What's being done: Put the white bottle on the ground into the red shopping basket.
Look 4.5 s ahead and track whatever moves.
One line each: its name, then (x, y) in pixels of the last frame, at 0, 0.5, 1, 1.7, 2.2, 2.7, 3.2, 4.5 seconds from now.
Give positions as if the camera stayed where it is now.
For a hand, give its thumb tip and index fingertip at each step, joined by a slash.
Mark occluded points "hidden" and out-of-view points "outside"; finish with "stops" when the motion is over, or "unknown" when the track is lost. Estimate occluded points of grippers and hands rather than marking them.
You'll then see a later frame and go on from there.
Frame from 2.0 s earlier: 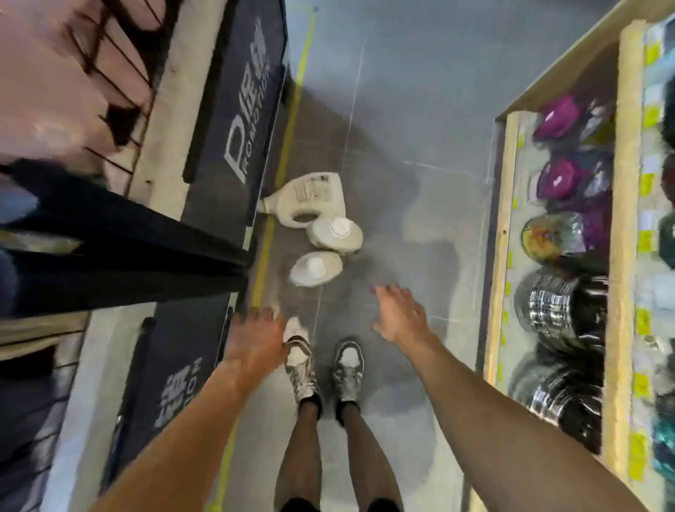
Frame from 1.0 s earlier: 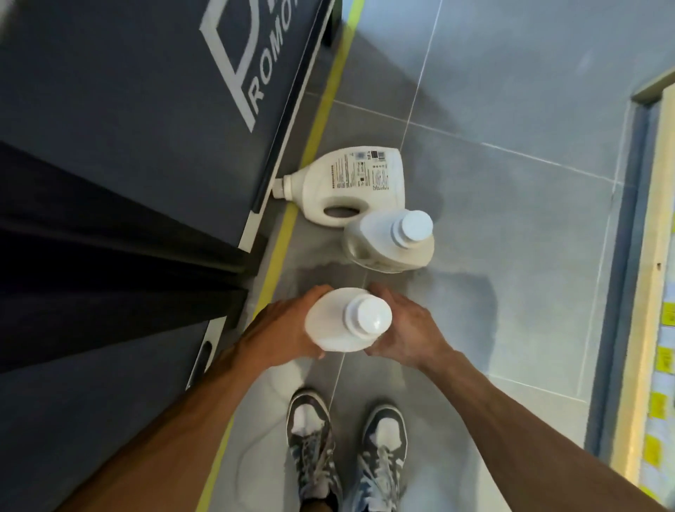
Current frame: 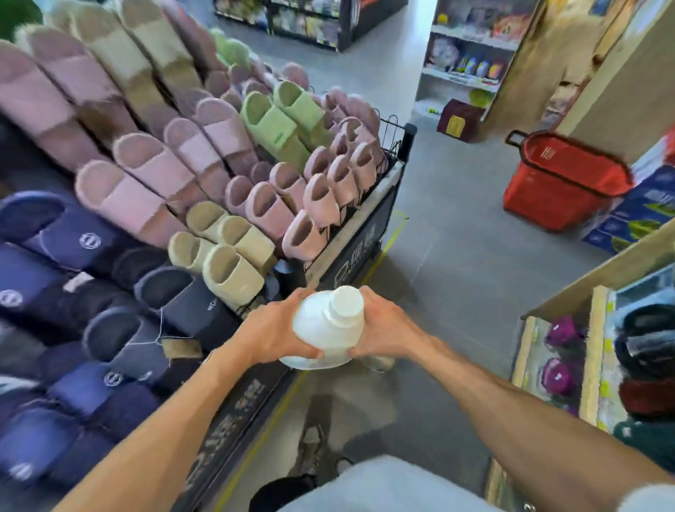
white detergent bottle: (326, 329) outside hidden hidden hidden hidden hidden hidden
left hand: (324, 355)/(316, 294) outside unknown
right hand: (345, 355)/(347, 308) outside/(112, 492) unknown

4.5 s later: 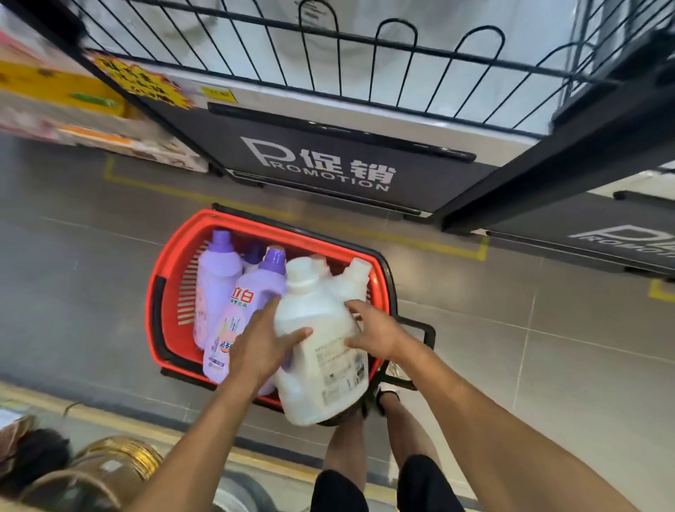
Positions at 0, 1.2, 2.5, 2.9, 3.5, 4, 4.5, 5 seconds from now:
white detergent bottle: (319, 346) (357, 346) stops
left hand: (320, 328)/(292, 298) outside unknown
right hand: (349, 351)/(346, 315) outside unknown

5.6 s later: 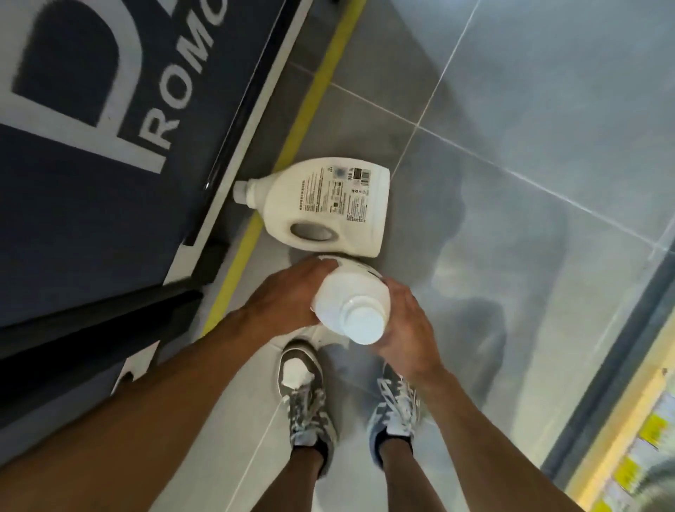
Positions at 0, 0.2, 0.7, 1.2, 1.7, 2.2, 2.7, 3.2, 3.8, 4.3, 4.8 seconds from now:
white detergent bottle: (351, 300) (380, 310) hidden hidden hidden hidden hidden hidden hidden hidden hidden
left hand: (329, 323)/(337, 265) (344, 347)/(349, 281) unknown
right hand: (358, 345)/(385, 284) (394, 357)/(404, 290) unknown

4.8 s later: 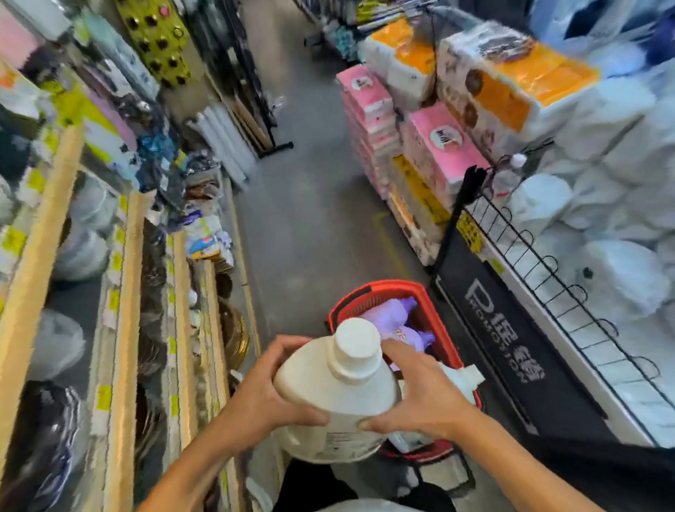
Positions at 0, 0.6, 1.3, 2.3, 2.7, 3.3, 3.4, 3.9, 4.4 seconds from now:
white detergent bottle: (337, 396) (314, 232) (383, 289) (390, 265) (390, 265) hidden hidden hidden hidden
left hand: (324, 422)/(318, 344) (297, 264)/(326, 241) (392, 300)/(395, 289) (374, 300)/(394, 294) (410, 383)/(444, 379) outside outside unknown
right hand: (361, 421)/(363, 346) (316, 279)/(346, 256) (395, 292)/(404, 310) (394, 379)/(414, 378) outside outside outside unknown

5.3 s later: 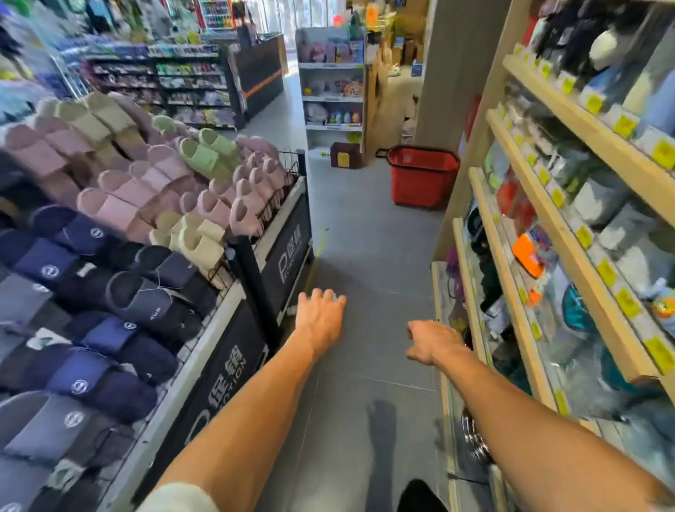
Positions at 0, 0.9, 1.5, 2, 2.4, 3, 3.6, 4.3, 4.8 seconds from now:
white detergent bottle: (311, 308) (311, 308) (311, 308) (311, 308) (313, 310) (329, 310) (318, 219) (288, 226) (294, 335)
left hand: (335, 325)/(336, 304) (327, 248)/(320, 243) (316, 233)/(306, 233) (321, 279)/(312, 278) (309, 307)/(303, 318) (314, 300)/(311, 309) (314, 203)/(300, 207) (292, 206)/(260, 216) (298, 306)/(266, 347)
right hand: (409, 352)/(411, 336) (359, 224)/(356, 221) (338, 209)/(335, 207) (329, 262)/(327, 262) (311, 299)/(306, 293) (316, 299)/(310, 300) (318, 205)/(311, 206) (296, 212)/(262, 214) (301, 305)/(256, 325)

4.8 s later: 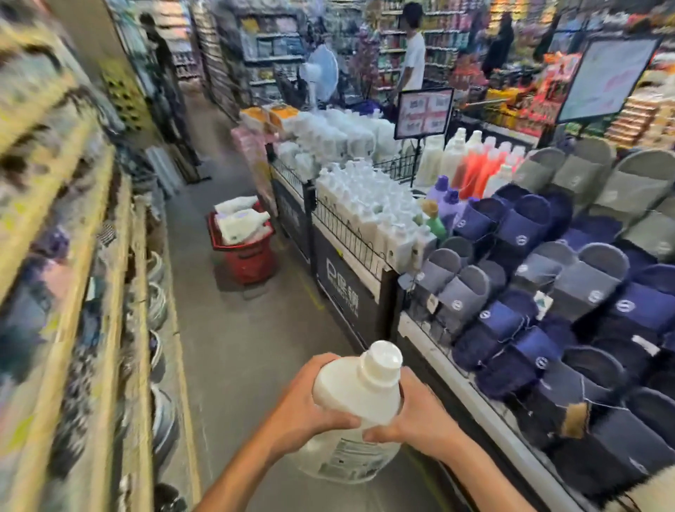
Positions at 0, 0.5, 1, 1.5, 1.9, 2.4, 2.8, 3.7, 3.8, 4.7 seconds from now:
white detergent bottle: (351, 417) (284, 305) (233, 254) (193, 224) (191, 196) (183, 177) (185, 165) (226, 169) (234, 173) (241, 204)
left hand: (359, 426)/(342, 360) (284, 304)/(270, 273) (232, 256)/(216, 239) (194, 223)/(184, 209) (190, 195)/(184, 183) (181, 174)/(180, 164) (179, 163)/(188, 156) (218, 162)/(231, 158) (224, 167)/(237, 163) (225, 199)/(238, 196)
right hand: (365, 439)/(377, 377) (289, 311)/(291, 274) (236, 256)/(236, 234) (196, 220)/(194, 202) (190, 194)/(191, 184) (185, 178)/(188, 170) (182, 165)/(186, 154) (221, 171)/(233, 168) (228, 174)/(241, 172) (232, 208)/(239, 203)

